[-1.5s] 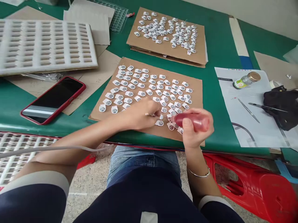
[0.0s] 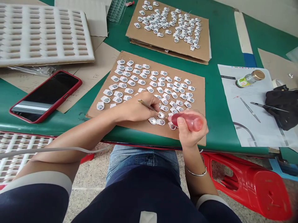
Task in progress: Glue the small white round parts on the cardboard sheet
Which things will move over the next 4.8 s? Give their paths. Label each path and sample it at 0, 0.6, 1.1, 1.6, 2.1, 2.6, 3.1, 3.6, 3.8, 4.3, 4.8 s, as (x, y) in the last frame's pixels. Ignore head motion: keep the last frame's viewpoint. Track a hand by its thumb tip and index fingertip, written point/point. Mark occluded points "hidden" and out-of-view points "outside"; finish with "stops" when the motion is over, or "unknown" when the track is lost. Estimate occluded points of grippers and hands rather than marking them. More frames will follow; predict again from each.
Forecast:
red glue squeeze bottle: (187, 121) (186, 122) (186, 121) (183, 121) (192, 121) (187, 118) (184, 118) (183, 117) (182, 118) (249, 118) (230, 116)
metal tweezers with yellow end: (149, 107) (149, 106) (148, 106) (148, 106) (145, 103) (147, 103) (148, 103) (148, 103) (148, 103) (110, 68) (91, 69)
left hand: (157, 114)/(159, 116) (157, 114)/(158, 115) (156, 113)/(158, 115) (157, 115)/(157, 116) (156, 110)/(157, 112) (155, 109)/(157, 111) (155, 110)/(156, 112) (155, 110)/(156, 111) (155, 110)/(156, 111) (128, 74)/(124, 73) unknown
right hand: (177, 118)/(187, 114) (176, 119)/(185, 114) (176, 118)/(184, 115) (171, 120)/(180, 114) (186, 119)/(193, 113) (178, 117)/(186, 111) (174, 116)/(182, 110) (172, 116)/(181, 110) (172, 117)/(180, 111) (225, 114)/(255, 107) (223, 123)/(232, 111)

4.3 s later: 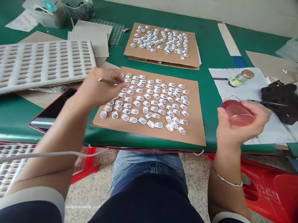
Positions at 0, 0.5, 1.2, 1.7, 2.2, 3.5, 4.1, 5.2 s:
red glue squeeze bottle: (237, 114) (228, 115) (229, 115) (230, 112) stops
metal tweezers with yellow end: (112, 82) (96, 84) stops
dark brown cloth: (281, 100) (281, 100) (281, 100) (281, 100) (281, 100) (280, 91) (277, 91) (272, 92)
small white round part: (156, 116) (156, 116) (156, 115) (157, 112) (156, 112) (223, 93) (221, 95) (224, 96)
right hand: (217, 112)/(242, 103) (224, 123)/(230, 110) (233, 123)/(237, 111) (267, 124)/(274, 115) outside (236, 94)/(231, 90) (232, 95)/(224, 96) (255, 91)/(249, 86)

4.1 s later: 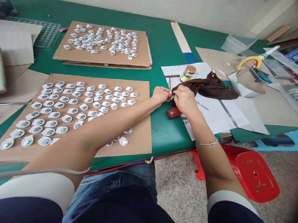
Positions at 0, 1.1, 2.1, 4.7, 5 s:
dark brown cloth: (206, 88) (203, 90) (205, 91) (196, 90) (191, 92)
small white round part: (172, 95) (174, 96) (164, 91) (162, 100) (161, 99)
left hand: (173, 95)/(173, 93) (173, 96)/(171, 93) (167, 93)/(167, 91) (165, 101)/(165, 99) (161, 101)/(160, 100)
right hand: (176, 95)/(172, 97) (193, 89)/(189, 85) (185, 90)/(182, 83) (231, 88)/(234, 86) unknown

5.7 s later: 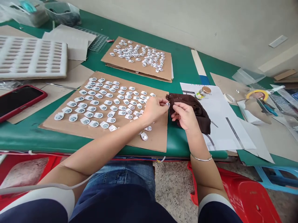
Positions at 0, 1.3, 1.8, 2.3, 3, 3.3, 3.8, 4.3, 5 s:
dark brown cloth: (192, 111) (191, 110) (192, 109) (190, 110) (185, 108) (185, 104) (187, 106) stops
left hand: (168, 106)/(170, 105) (166, 110)/(170, 112) (168, 107)/(171, 106) (169, 107)/(173, 107) (168, 104)/(165, 104) (167, 106)/(165, 105) (167, 108)/(169, 106) (167, 110)/(170, 108) (169, 106)/(169, 105)
right hand: (173, 106)/(171, 105) (171, 110)/(171, 114) (171, 108)/(174, 109) (172, 107)/(174, 109) (189, 102)/(190, 103) (195, 101)/(196, 102) (170, 108)/(168, 108) (169, 109)/(168, 111) (180, 105)/(177, 105)

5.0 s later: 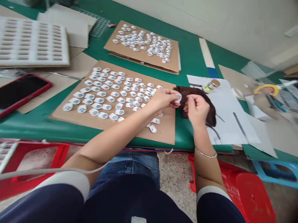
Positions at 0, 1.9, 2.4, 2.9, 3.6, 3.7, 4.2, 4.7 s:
red glue squeeze bottle: (189, 113) (189, 113) (190, 110) (216, 87) (195, 84) (195, 82) (200, 84) (199, 84)
metal tweezers with yellow end: (65, 76) (65, 76) (61, 61) (54, 37) (52, 62) (47, 58) (120, 104) (123, 106)
small white round part: (178, 97) (132, 116) stops
left hand: (181, 98)/(182, 96) (63, 72)/(68, 72) unknown
right hand: (192, 98)/(188, 97) (207, 117)/(201, 103) (190, 114)/(187, 107) (242, 90)/(217, 84) (210, 81)/(196, 79) (211, 81)/(197, 78) (215, 82)/(201, 80) (216, 82)/(200, 80)

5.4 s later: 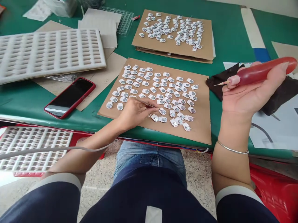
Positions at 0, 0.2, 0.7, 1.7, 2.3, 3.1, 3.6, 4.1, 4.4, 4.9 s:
red glue squeeze bottle: (262, 71) (243, 80) (209, 94) (183, 101) (175, 105) (174, 106) (175, 106) (175, 105) stops
metal tweezers with yellow end: (145, 103) (139, 119) (151, 129) (163, 150) (167, 156) stops
left hand: (158, 110)/(159, 110) (152, 120)/(154, 117) (162, 126)/(164, 123) (163, 131)/(163, 136) (165, 135)/(165, 139) stops
right hand: (295, 66)/(257, 67) (280, 67)/(235, 73) (220, 89)/(202, 90) (172, 101)/(175, 102) (163, 106)/(171, 105) (163, 106)/(170, 106) (163, 106)/(170, 107) (164, 105)/(171, 106) (164, 104)/(171, 106) (166, 103)/(172, 103)

